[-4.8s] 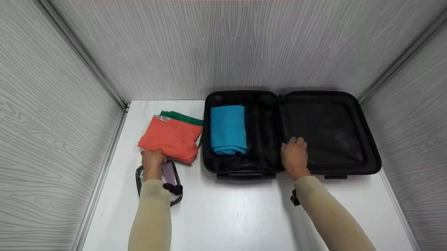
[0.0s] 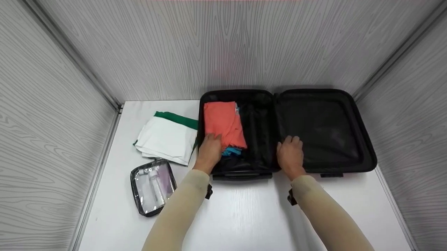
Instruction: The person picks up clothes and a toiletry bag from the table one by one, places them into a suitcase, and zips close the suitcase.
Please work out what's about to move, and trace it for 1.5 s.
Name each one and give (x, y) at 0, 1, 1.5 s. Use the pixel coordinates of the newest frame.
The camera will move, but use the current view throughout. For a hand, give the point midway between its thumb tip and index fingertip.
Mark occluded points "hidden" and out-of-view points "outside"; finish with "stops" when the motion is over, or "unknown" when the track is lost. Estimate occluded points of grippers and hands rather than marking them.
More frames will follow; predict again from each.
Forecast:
left hand: (217, 138) (211, 134) (181, 132)

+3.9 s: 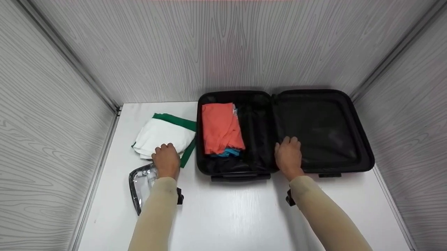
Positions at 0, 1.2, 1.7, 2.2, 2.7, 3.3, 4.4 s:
folded white shirt: (163, 137) (162, 136) (163, 136) (163, 136) (165, 150) (164, 151) (183, 122)
left hand: (169, 146) (150, 136) (149, 139) (157, 138) (148, 144) (150, 147) (171, 107)

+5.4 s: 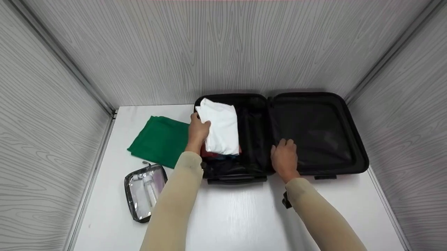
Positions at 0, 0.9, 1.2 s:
left hand: (202, 114) (211, 132) (207, 137)

